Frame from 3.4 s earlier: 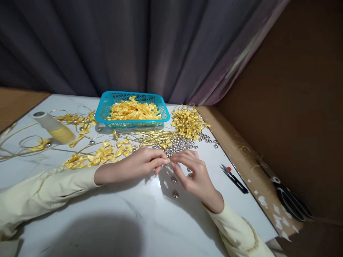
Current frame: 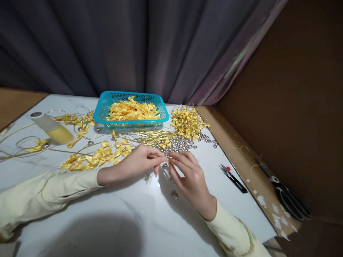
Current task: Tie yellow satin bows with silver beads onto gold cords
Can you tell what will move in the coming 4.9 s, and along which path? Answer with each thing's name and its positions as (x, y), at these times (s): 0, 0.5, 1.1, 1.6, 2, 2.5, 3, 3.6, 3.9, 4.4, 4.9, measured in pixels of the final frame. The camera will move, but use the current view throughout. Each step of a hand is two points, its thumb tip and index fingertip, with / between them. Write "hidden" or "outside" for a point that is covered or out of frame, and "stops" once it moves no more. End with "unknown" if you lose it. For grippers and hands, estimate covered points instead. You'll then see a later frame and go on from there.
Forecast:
sewing needle with thread: (167, 158) (167, 159) (167, 158) (166, 160) (166, 162) (166, 164) (167, 167) (168, 164) stops
left hand: (167, 159)/(164, 168) (166, 159)/(162, 170) (165, 161)/(166, 163) (160, 167)/(168, 161) (156, 169)/(167, 165) (161, 164)/(164, 169) (167, 166)/(167, 171) (168, 160)/(167, 168) (170, 161)/(164, 168) (167, 161)/(162, 169) (170, 162)/(166, 168)
right hand: (171, 165)/(164, 162) (172, 163)/(166, 165) (172, 165)/(165, 166) (170, 166)/(164, 168) (169, 167)/(163, 167) (170, 168)/(164, 168) (170, 168)/(165, 170) (170, 166)/(167, 163) (172, 166)/(165, 165) (173, 168)/(165, 168) (179, 167)/(169, 166)

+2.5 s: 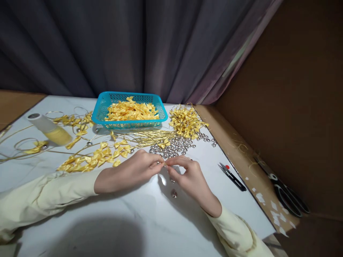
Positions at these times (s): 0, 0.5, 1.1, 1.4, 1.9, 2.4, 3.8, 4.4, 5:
sewing needle with thread: (165, 163) (166, 166) (166, 163) (166, 163) (166, 163) (168, 162) (167, 165) (170, 176) hidden
left hand: (160, 164)/(163, 169) (166, 165)/(166, 170) (167, 160)/(166, 167) (169, 160)/(163, 168) (166, 161)/(161, 168) (168, 161)/(165, 167) (164, 153)/(166, 151) (163, 149)/(167, 144) (167, 162)/(173, 153)
right hand: (169, 167)/(163, 167) (169, 167)/(164, 170) (169, 165)/(166, 163) (171, 165)/(164, 165) (172, 167)/(164, 167) (178, 166)/(168, 165) (171, 165)/(166, 175) (173, 174)/(171, 181) (161, 173)/(161, 182)

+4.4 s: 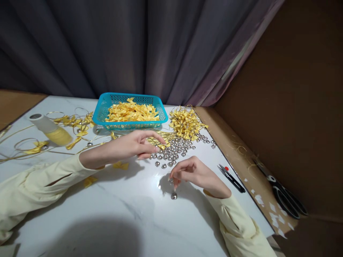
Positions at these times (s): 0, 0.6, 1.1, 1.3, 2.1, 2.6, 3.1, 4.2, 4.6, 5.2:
yellow satin bow: (121, 166) (121, 166) (121, 166) (121, 166) (121, 166) (123, 167) (137, 172) (153, 168) stops
sewing needle with thread: (170, 176) hidden hidden hidden (187, 142) (224, 125) hidden (159, 166) (155, 173) (156, 173)
left hand: (163, 150)/(167, 145) (166, 163)/(173, 154) (164, 187)/(184, 183) (165, 222)/(188, 228) (137, 186)/(149, 183) (109, 171)/(122, 168) (135, 169)/(140, 163) (151, 165)/(147, 177) stops
right hand: (173, 175)/(170, 182) (160, 173)/(161, 183) (159, 170)/(155, 200) (148, 172)/(145, 187) (190, 145)/(188, 145) (221, 138)/(220, 135) (149, 180)/(148, 184) (160, 166)/(158, 172) (157, 176)/(157, 187) (159, 176)/(161, 190)

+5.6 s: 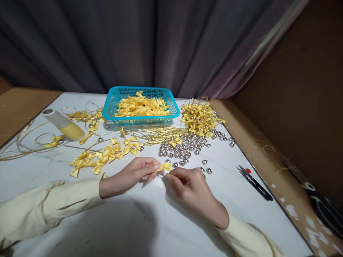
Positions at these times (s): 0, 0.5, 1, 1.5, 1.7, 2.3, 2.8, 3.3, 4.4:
yellow satin bow: (163, 167) (161, 166) (162, 167) (164, 169) (163, 167) (174, 164) (164, 168) (165, 182) (166, 186)
left hand: (162, 165)/(155, 177) (159, 168)/(155, 179) (155, 173)/(161, 176) (155, 178)/(158, 179) (155, 177)/(161, 177) (159, 173)/(165, 160) (163, 175)/(165, 177) (164, 179)/(158, 192) (167, 180)/(160, 188)
right hand: (170, 176)/(174, 192) (168, 175)/(169, 190) (168, 177)/(170, 191) (169, 179)/(169, 193) (167, 173)/(166, 186) (173, 168)/(175, 182) (161, 180)/(163, 183) (169, 167)/(169, 152) (170, 160)/(170, 153)

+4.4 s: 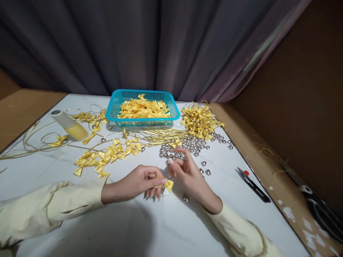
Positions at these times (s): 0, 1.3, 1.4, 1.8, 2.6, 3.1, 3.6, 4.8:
yellow satin bow: (167, 185) (171, 188) (171, 188) (169, 185) (170, 194) (169, 196) (169, 197) (170, 192)
sewing needle with thread: hidden (222, 129) (218, 133) (206, 143) (183, 162) (186, 162) (184, 163) (182, 162)
left hand: (168, 180)/(161, 188) (169, 190)/(167, 195) (168, 189)/(166, 193) (168, 184)/(168, 188) (169, 190)/(168, 196) (168, 193)/(167, 199) (167, 194)/(167, 200) (168, 188)/(169, 196)
right hand: (171, 160)/(171, 154) (220, 132)/(228, 151) (220, 132)/(227, 151) (209, 138)/(200, 142) (184, 162)/(189, 168) (195, 164)/(189, 168) (196, 170)/(191, 172) (187, 162)/(192, 166)

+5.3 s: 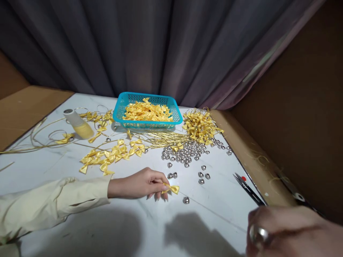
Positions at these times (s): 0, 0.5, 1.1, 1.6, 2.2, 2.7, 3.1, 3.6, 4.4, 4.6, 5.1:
yellow satin bow: (171, 188) (174, 185) (188, 226) (184, 230) (180, 235) (181, 240) (183, 241) (184, 235) (189, 245) (190, 248) outside
silver bead: (202, 206) hidden outside outside outside hidden hidden hidden hidden hidden outside
sewing needle with thread: (198, 202) hidden outside (190, 251) (186, 248) (184, 255) (185, 256) (183, 250) (181, 235) (181, 233) hidden
left hand: (170, 188)/(169, 194) (173, 187)/(173, 192) (187, 236)/(187, 234) (184, 226)/(175, 241) (181, 229)/(172, 249) (182, 231)/(167, 254) (185, 235)/(172, 249) (170, 244)/(175, 250) outside/(185, 256) outside outside

